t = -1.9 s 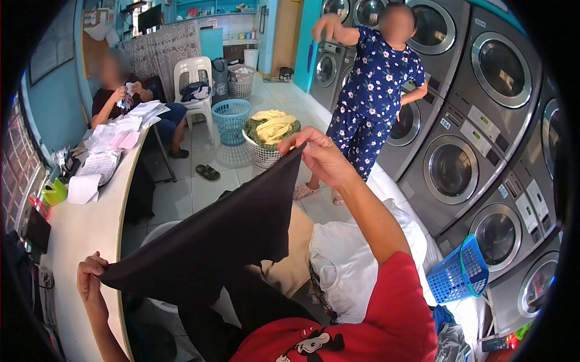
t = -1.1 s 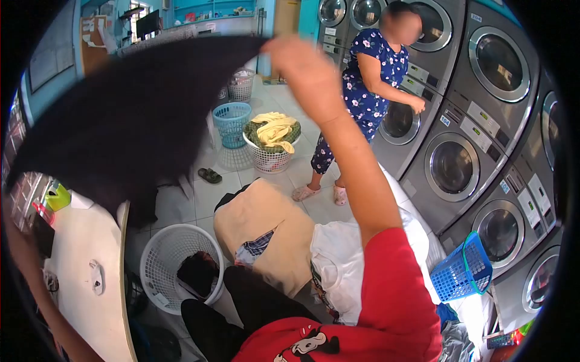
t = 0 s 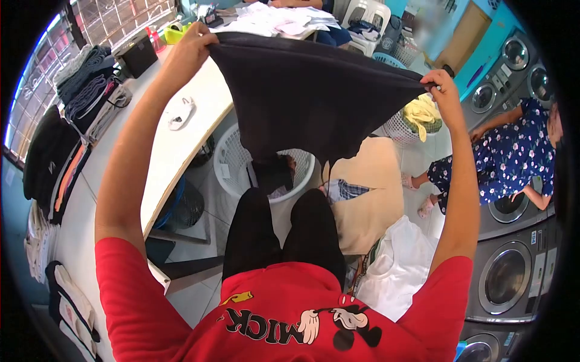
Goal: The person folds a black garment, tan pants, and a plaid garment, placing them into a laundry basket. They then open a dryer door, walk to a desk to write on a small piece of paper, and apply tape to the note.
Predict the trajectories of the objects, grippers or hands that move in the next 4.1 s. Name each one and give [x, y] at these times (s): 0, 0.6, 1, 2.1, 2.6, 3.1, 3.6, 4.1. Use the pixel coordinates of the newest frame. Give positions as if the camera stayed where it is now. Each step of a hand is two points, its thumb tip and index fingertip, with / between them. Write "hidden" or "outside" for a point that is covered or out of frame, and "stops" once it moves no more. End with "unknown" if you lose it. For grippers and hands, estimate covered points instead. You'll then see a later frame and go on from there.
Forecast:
black camisole top: [304, 98] [305, 81] [310, 92] [332, 100] [296, 109] [311, 229] [277, 226] [275, 229]
left hand: [205, 46]/[215, 39] [200, 41]/[196, 36] [212, 43]/[207, 37] [202, 69]/[203, 65] [158, 98]/[167, 83] [330, 313]/[342, 313] [257, 225]/[252, 209] [233, 203]/[237, 210]
right hand: [431, 88]/[425, 82] [423, 76]/[423, 73] [423, 74]/[418, 68] [429, 86]/[428, 83] [396, 91]/[395, 84] [347, 168]/[344, 164] [299, 212]/[309, 197] [331, 202]/[332, 204]

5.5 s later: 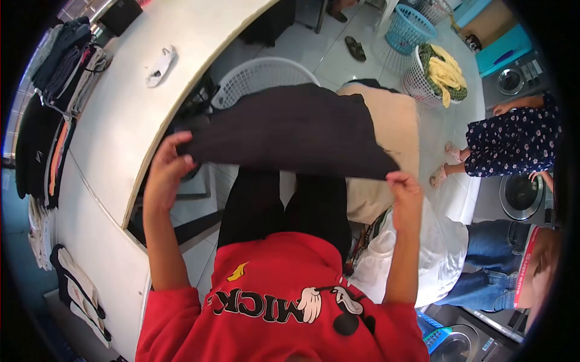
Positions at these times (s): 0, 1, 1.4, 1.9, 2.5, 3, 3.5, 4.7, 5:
black camisole top: [288, 134] [290, 193] [301, 195] [303, 196] [294, 192] [293, 194] [297, 191] [277, 196] [286, 153]
left hand: [191, 159]/[191, 135] [208, 216]/[206, 203] [217, 193]/[215, 178] [246, 197]/[244, 180] [228, 191]/[223, 174] [229, 192]/[225, 175] [231, 198]/[227, 182] [221, 197]/[216, 198] [203, 136]/[203, 140]
right hand: [391, 183]/[390, 176] [354, 238]/[352, 233] [350, 238]/[348, 233] [406, 242]/[419, 231] [445, 342]/[452, 346] [358, 255]/[364, 243] [373, 253]/[378, 245] [320, 190]/[333, 192] [368, 141]/[368, 145]

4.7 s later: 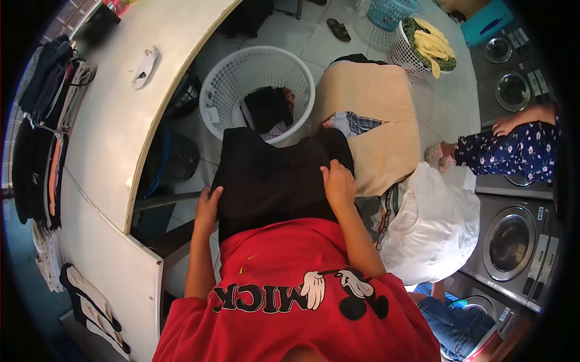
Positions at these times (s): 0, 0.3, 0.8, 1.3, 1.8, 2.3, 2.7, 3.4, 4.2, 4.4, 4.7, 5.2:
black camisole top: [276, 179] [280, 132] [283, 174] [282, 173] [282, 174] [281, 173] [284, 178] [285, 188] [289, 189] [288, 186] [286, 188] [283, 182]
left hand: [220, 187]/[216, 190] [195, 126]/[196, 130] [209, 202]/[203, 195] [231, 181]/[227, 177] [222, 150]/[225, 153] [240, 131]/[240, 129] [219, 171]/[220, 159] [226, 202]/[226, 188] [209, 188]/[201, 168] [217, 188]/[218, 166] [222, 204]/[224, 187] [175, 191]/[176, 184]
right hand: [319, 168]/[333, 169] [362, 112]/[362, 116] [349, 194]/[354, 194] [338, 180]/[342, 174] [336, 142]/[331, 149] [320, 123]/[319, 122] [353, 155]/[355, 152] [351, 182]/[353, 171] [356, 180]/[357, 178] [362, 177]/[366, 175] [360, 176]/[352, 179] [358, 165]/[358, 157]

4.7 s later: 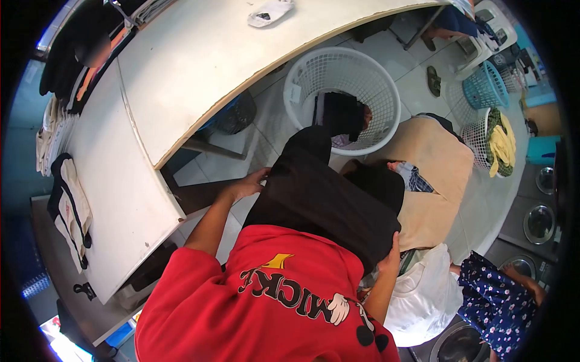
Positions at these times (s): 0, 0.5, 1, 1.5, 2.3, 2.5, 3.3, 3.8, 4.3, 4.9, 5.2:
black camisole top: [331, 204] [336, 200] [343, 200] [329, 192] [292, 162] [304, 171] [352, 174] [390, 127] [346, 115] stops
left hand: [268, 187]/[277, 172] [230, 151]/[234, 144] [306, 188]/[327, 176] [258, 146]/[275, 158] [299, 154]/[300, 144] [337, 171]/[341, 154] [333, 74]/[343, 49] [308, 25]/[308, 6] [299, 24]/[303, 12] [300, 22]/[302, 14] [291, 25]/[295, 17]
right hand: [398, 232]/[388, 228] [408, 227]/[410, 218] [396, 211]/[396, 204] [371, 183]/[372, 172] [326, 174]/[334, 162] [356, 182]/[342, 171] [370, 175]/[370, 163] [398, 114]/[404, 110] [381, 106]/[385, 105] unknown

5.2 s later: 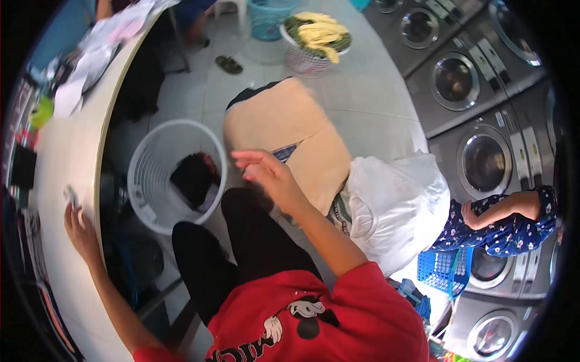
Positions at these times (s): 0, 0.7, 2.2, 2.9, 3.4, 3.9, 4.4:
tan pants: [295, 136] [286, 138] [229, 218] [241, 244] stops
left hand: [80, 215]/[77, 207] [82, 207]/[81, 201] [118, 203]/[110, 185] [215, 233]/[208, 223] stops
right hand: [250, 168]/[240, 156] [297, 138]/[295, 141] [237, 283]/[227, 271] [234, 291]/[228, 282] [233, 286]/[228, 277] stops

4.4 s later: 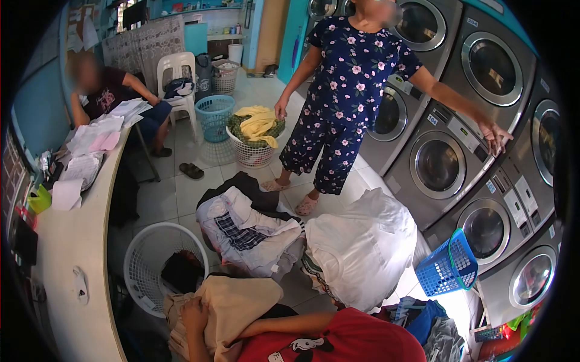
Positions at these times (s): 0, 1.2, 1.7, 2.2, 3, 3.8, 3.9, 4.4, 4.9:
tan pants: [228, 310] [229, 311] [229, 311] [223, 313] [217, 321] [221, 324] [219, 324] [206, 323] [216, 327]
left hand: [206, 305]/[200, 299] [206, 306]/[199, 300] [207, 306]/[200, 299] [175, 304]/[172, 296] [176, 340]/[184, 338] [175, 345]/[183, 345] [175, 347]/[183, 347] [164, 346]/[160, 344] [172, 337]/[169, 338]
right hand: [229, 340]/[225, 337] [230, 340]/[227, 338] [231, 341]/[228, 339] [249, 355]/[247, 354] [204, 299]/[204, 292] [204, 298]/[203, 290] [203, 295]/[203, 286] [221, 268]/[224, 265] [257, 277]/[249, 272]

